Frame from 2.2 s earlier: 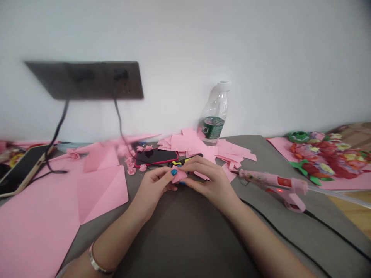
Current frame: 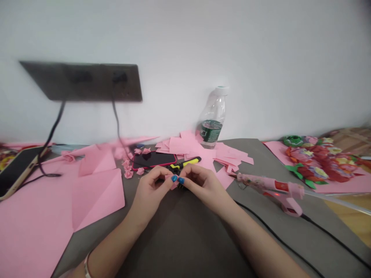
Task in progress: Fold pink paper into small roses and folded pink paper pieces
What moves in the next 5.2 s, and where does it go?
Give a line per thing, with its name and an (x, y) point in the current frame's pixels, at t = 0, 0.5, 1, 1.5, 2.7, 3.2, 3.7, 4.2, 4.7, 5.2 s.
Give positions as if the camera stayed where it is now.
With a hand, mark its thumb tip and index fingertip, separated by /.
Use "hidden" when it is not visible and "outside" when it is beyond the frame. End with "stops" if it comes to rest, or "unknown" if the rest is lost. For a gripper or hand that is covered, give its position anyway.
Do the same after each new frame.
small folded pink paper: (176, 183) (175, 179) (177, 180) (178, 176) (178, 177) (178, 182) (178, 181) (179, 174) stops
left hand: (176, 175)/(174, 182) (176, 172)/(177, 180) (181, 178)/(178, 184) (177, 175)/(179, 175) (177, 174)/(177, 176) (180, 177)/(179, 182) (179, 176)/(179, 181) (175, 180)/(177, 177) (177, 177)/(173, 173) (173, 174)/(172, 172)

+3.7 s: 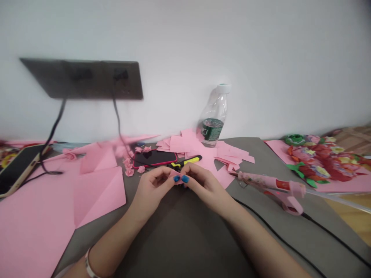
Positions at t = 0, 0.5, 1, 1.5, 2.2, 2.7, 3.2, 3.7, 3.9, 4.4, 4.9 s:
small folded pink paper: (179, 179) (179, 172) (179, 171) (178, 171) (177, 174) (177, 175) (177, 174) (178, 174) stops
left hand: (180, 174)/(180, 179) (176, 178)/(178, 175) (178, 175)/(174, 171) (174, 172)/(173, 170) (170, 174)/(173, 174) (173, 171)/(171, 169) (175, 172)/(171, 170) (178, 175)/(174, 175) (176, 171)/(174, 172) (180, 172)/(173, 170) (177, 173)/(177, 172)

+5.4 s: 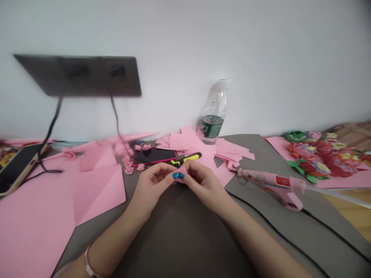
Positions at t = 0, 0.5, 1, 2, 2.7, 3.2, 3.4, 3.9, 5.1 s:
right hand: (177, 170)/(181, 179) (180, 168)/(182, 176) (180, 166)/(188, 174) (183, 168)/(179, 170) (185, 172)/(184, 177) (184, 171)/(176, 176) (183, 172)/(177, 177) (179, 171)/(182, 174) (181, 173)/(183, 176)

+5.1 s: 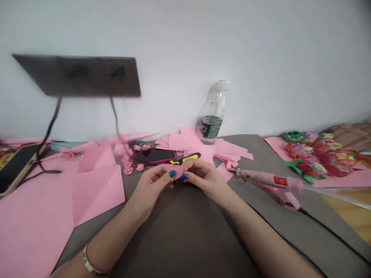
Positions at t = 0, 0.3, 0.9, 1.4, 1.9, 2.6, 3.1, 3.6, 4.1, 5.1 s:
left hand: (178, 169)/(178, 175) (179, 174)/(181, 182) (179, 174)/(180, 181) (180, 174)/(177, 179) (177, 171)/(172, 169) (177, 173)/(173, 170) (178, 172)/(176, 174) (173, 169)/(171, 168) (172, 173)/(175, 171) (174, 175)/(175, 173)
right hand: (181, 174)/(183, 176) (185, 178)/(186, 179) (185, 179)/(185, 178) (178, 177)/(182, 174) (176, 175)/(181, 173) (174, 175)/(173, 167) (176, 178)/(174, 170) (177, 177)/(172, 169) (181, 174)/(173, 166) (183, 176)/(173, 165)

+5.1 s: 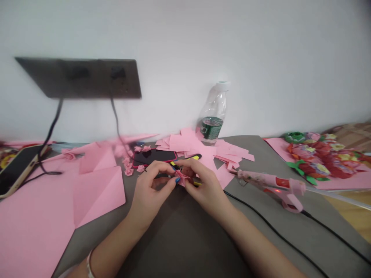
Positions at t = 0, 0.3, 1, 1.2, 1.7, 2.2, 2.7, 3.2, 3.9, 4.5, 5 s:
left hand: (175, 177)/(175, 175) (175, 175)/(173, 178) (176, 170)/(172, 174) (177, 173)/(176, 174) (182, 179)/(180, 175) (182, 177)/(177, 177) (181, 176)/(176, 183) (178, 173)/(179, 172) (177, 171)/(179, 175) stops
right hand: (184, 178)/(173, 166) (180, 178)/(170, 173) (179, 176)/(183, 174) (177, 176)/(181, 174) (177, 175)/(185, 177) (179, 173)/(182, 174) (179, 172)/(182, 175) (185, 169)/(184, 169) (186, 172)/(181, 180) (182, 174)/(183, 179) (182, 172)/(187, 178)

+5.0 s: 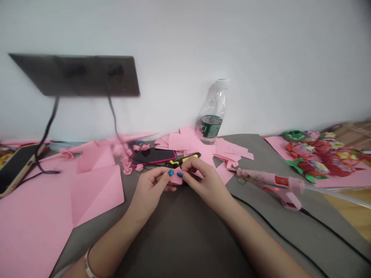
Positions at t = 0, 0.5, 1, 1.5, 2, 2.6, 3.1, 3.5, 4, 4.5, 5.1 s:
left hand: (176, 170)/(179, 173) (180, 174)/(178, 172) (180, 176)/(176, 169) (180, 174)/(179, 176) (188, 180)/(186, 183) (179, 173)/(180, 171) (178, 171)/(176, 170) (178, 172)/(174, 174) (178, 171)/(176, 174) (178, 171)/(174, 172) (179, 173)/(179, 173)
right hand: (181, 171)/(185, 176) (181, 172)/(182, 176) (178, 173)/(181, 173) (182, 170)/(176, 169) (179, 176)/(181, 179) (182, 174)/(174, 178) (182, 169)/(185, 172) (179, 170)/(183, 172) (179, 170)/(180, 172) (177, 170)/(180, 176) (179, 172)/(179, 173)

